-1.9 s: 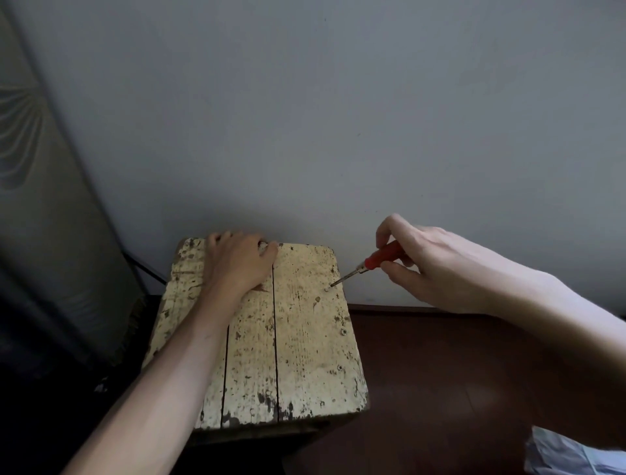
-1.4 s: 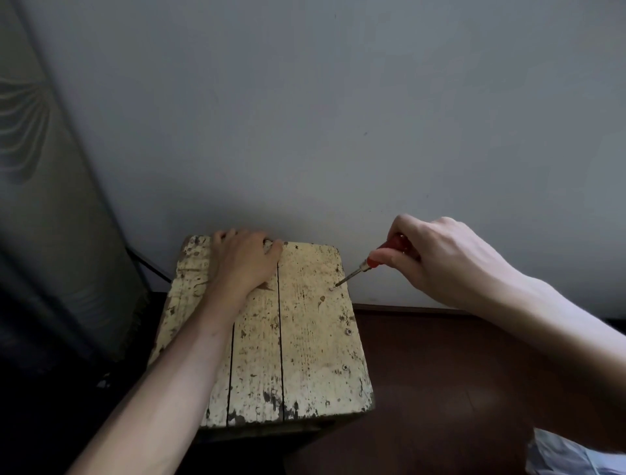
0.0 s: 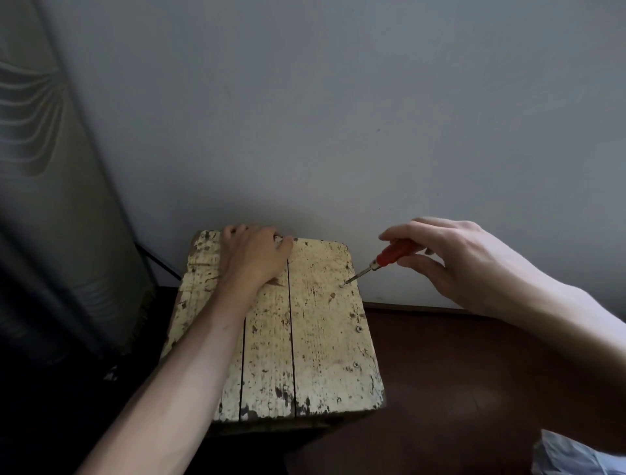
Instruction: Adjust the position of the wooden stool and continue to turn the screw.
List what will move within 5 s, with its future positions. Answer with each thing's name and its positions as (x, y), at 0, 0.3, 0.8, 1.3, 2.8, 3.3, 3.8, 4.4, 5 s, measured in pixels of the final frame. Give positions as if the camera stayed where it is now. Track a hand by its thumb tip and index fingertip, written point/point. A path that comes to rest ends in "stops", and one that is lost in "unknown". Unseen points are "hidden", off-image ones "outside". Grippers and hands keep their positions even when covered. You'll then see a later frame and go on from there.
right hand: (400, 257)/(382, 239) (391, 256)/(400, 251) (406, 256)/(388, 243) (396, 246)/(400, 251) (379, 242)/(392, 242) (402, 248)/(383, 236) (387, 246)/(380, 234) (380, 236)/(398, 246) (390, 240)/(394, 236)

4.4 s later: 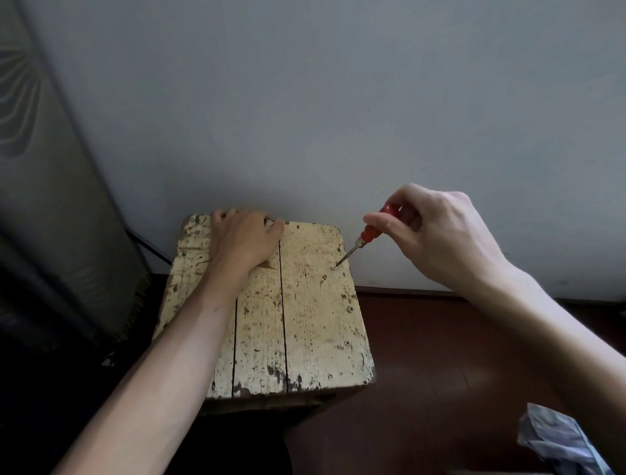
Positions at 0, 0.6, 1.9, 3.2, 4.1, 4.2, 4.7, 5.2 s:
right hand: (369, 215)/(387, 225) (379, 219)/(383, 216) (375, 236)/(371, 224) (365, 223)/(400, 235) (364, 217)/(394, 226) (366, 214)/(384, 219) (382, 226)/(381, 219) (370, 229)/(373, 212)

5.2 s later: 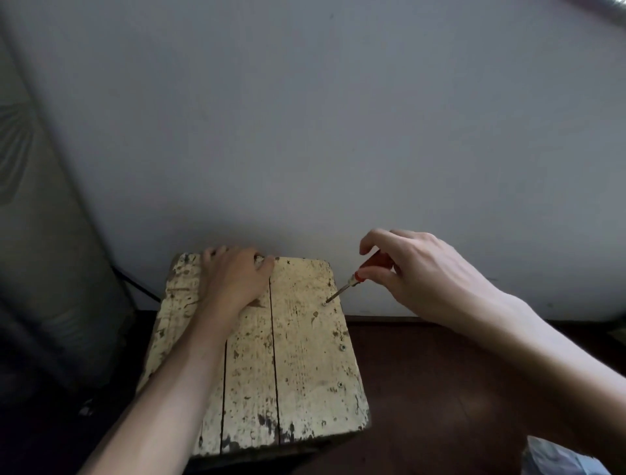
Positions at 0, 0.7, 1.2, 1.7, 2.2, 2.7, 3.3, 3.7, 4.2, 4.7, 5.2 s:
right hand: (359, 269)/(361, 252) (352, 262)/(367, 261) (371, 268)/(368, 256) (375, 271)/(368, 256) (359, 262)/(383, 272) (374, 267)/(362, 253) (353, 261)/(383, 279) (373, 274)/(363, 263) (348, 263)/(363, 267) (370, 262)/(371, 262) (367, 257)/(363, 244)

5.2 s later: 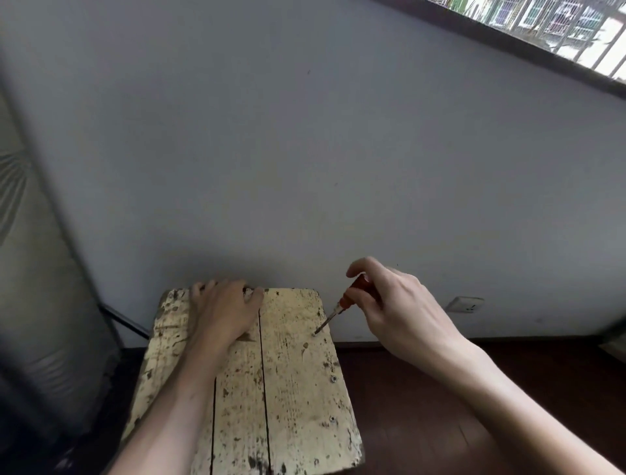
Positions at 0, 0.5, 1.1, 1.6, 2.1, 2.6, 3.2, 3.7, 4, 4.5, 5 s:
right hand: (351, 288)/(347, 275) (349, 293)/(353, 291) (345, 302)/(340, 290) (339, 301)/(347, 293) (344, 293)/(335, 277) (340, 288)/(370, 302) (354, 293)/(345, 278) (346, 290)/(356, 304) (352, 305)/(346, 292) (337, 293)/(361, 302) (347, 309)/(344, 293)

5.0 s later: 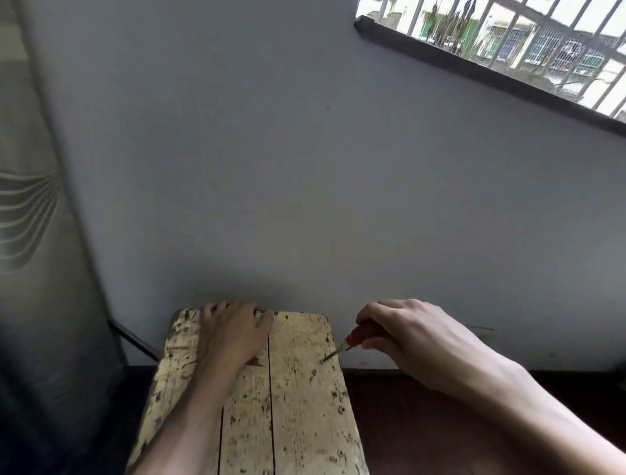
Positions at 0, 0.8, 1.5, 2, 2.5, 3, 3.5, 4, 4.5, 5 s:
right hand: (359, 339)/(355, 322) (359, 346)/(361, 329) (353, 343)/(364, 326) (350, 334)/(366, 327) (362, 346)/(368, 330) (352, 325)/(385, 340) (361, 337)/(359, 322) (348, 319)/(374, 326) (354, 336)/(359, 327) (348, 336)/(366, 324)

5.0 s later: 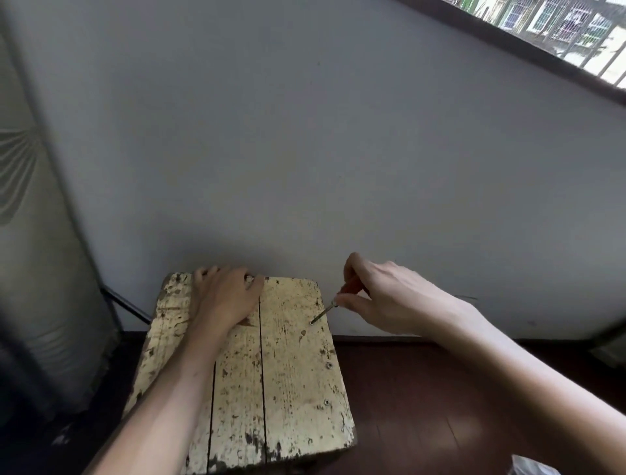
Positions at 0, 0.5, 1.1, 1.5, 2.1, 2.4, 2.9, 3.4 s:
right hand: (336, 295)/(353, 285) (335, 294)/(356, 295) (343, 298)/(339, 283) (337, 293)/(353, 288) (331, 299)/(362, 298) (328, 294)/(361, 292) (327, 301)/(350, 298) (326, 300)/(361, 295)

